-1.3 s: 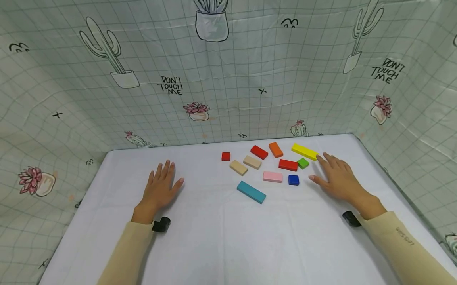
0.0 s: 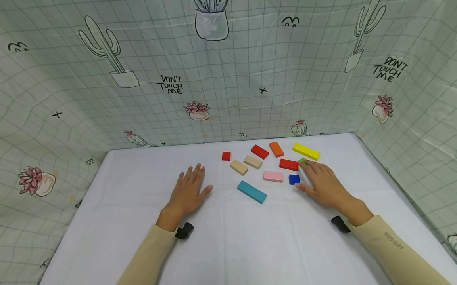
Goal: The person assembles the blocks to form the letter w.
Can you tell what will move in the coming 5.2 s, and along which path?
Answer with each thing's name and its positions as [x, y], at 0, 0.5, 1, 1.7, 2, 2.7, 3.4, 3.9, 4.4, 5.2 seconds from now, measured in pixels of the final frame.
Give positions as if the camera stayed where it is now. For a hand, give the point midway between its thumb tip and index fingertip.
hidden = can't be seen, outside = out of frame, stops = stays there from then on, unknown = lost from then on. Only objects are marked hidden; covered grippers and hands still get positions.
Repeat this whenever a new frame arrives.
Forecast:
long teal block: [252, 192] [252, 192] [252, 192] [252, 192] [252, 192] [252, 192] [252, 192] [252, 192] [248, 193] [203, 186]
left hand: [210, 177] [218, 180] [229, 185] [240, 190] [244, 192] [252, 195] [255, 195] [258, 194] [252, 194] [208, 188]
right hand: [298, 174] [293, 177] [287, 179] [281, 179] [279, 180] [276, 182] [276, 183] stops

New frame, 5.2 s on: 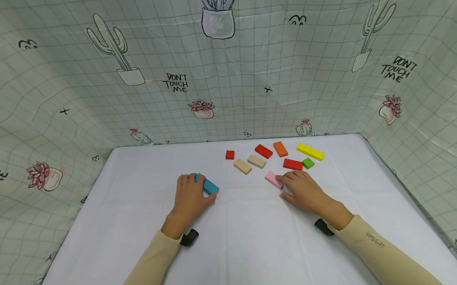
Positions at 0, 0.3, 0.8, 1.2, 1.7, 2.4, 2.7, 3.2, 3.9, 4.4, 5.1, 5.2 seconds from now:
long teal block: [207, 184] [195, 186] [184, 187] [183, 188] [183, 187] [183, 188] [183, 188] [183, 188] [183, 188] [187, 188] stops
pink block: [274, 180] [273, 181] [273, 181] [273, 180] [273, 181] [273, 181] [273, 182] [272, 183] [267, 185] [259, 184] [243, 181] [241, 180]
left hand: [212, 186] [200, 187] [189, 188] [187, 189] [187, 189] [186, 188] [186, 188] [186, 188] [186, 188] [190, 188] stops
right hand: [280, 186] [279, 188] [279, 188] [279, 187] [277, 183] [273, 181] [272, 183] [271, 184] [266, 184] [257, 182] [242, 181] [239, 180]

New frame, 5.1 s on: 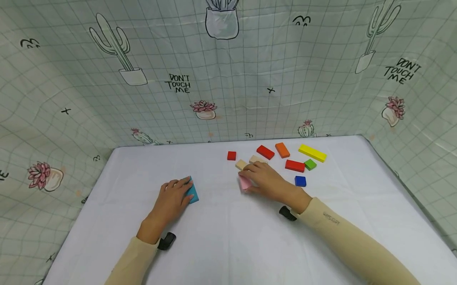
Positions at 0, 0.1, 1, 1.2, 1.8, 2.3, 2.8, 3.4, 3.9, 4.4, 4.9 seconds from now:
pink block: [245, 182] [243, 182] [223, 175] [219, 174] [210, 168] [203, 166] [198, 166] [192, 166] [187, 167] stops
right hand: [244, 182] [241, 182] [223, 175] [219, 173] [210, 169] [203, 167] [197, 166] [191, 166] [188, 165] stops

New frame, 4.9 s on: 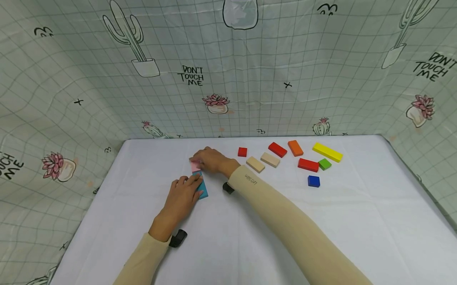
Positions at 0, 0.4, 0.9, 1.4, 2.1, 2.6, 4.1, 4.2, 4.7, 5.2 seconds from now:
small dark blue square block: [313, 181] [313, 181] [313, 181] [313, 181] [313, 181] [313, 181] [313, 181] [313, 181] [314, 181] [304, 184]
right hand: [196, 163] [195, 163] [203, 163] [222, 164] [252, 167] [283, 171] [314, 183] [313, 183] [313, 182] [304, 185]

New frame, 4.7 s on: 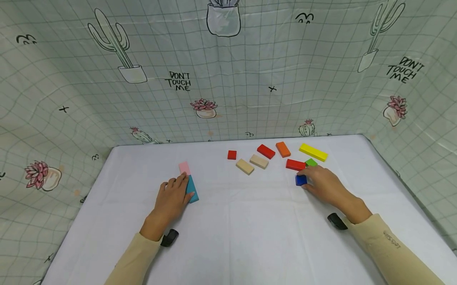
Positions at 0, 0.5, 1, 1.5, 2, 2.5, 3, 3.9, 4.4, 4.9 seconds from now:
small dark blue square block: [301, 180] [292, 184] [277, 188] [264, 190] [254, 195] [241, 198] [230, 201] [213, 203] [206, 204] [204, 203]
right hand: [301, 181] [292, 184] [277, 187] [265, 190] [255, 195] [242, 197] [231, 200] [214, 202] [208, 202] [205, 201]

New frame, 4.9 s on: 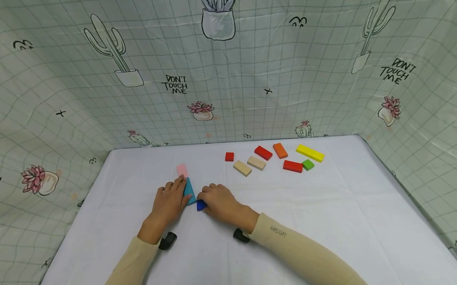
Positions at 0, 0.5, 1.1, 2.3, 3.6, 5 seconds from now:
natural wood block: [242, 168] [242, 168] [242, 168] [242, 168] [239, 179] [214, 189]
right hand: [203, 203] [203, 203] [224, 187] [243, 170] [239, 179] [214, 189]

